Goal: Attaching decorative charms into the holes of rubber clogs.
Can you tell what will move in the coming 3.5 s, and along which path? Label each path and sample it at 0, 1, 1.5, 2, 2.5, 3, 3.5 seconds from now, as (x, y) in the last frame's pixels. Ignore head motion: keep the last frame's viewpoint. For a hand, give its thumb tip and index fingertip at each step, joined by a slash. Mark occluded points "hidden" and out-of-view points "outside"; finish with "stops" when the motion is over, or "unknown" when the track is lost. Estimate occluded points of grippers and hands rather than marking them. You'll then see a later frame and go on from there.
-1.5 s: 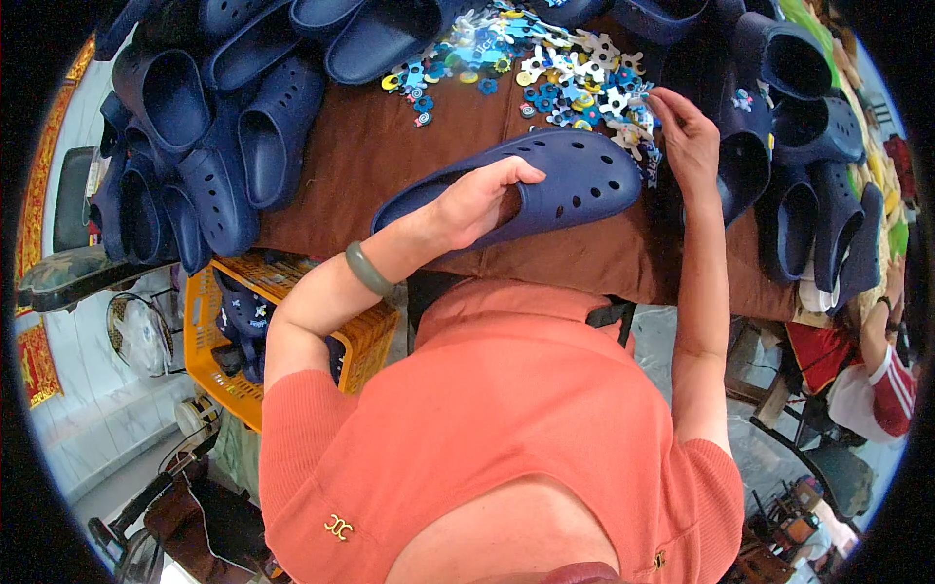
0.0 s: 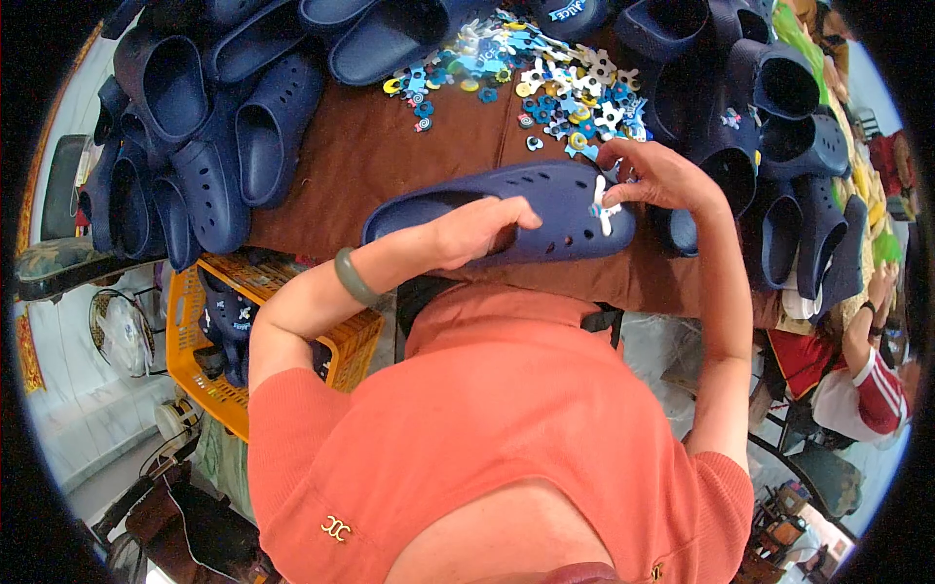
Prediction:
navy rubber clog: (508, 213) (475, 184) stops
white cartoon figure charm: (602, 206) (564, 145) (562, 139) (566, 146) stops
left hand: (528, 217)/(551, 220) (521, 210)/(531, 171) stops
right hand: (601, 192)/(604, 161) (571, 183)/(574, 168) (562, 185)/(564, 170) (570, 193)/(566, 174) (563, 207)/(565, 175) (568, 189)/(571, 175) (596, 135)/(598, 127)

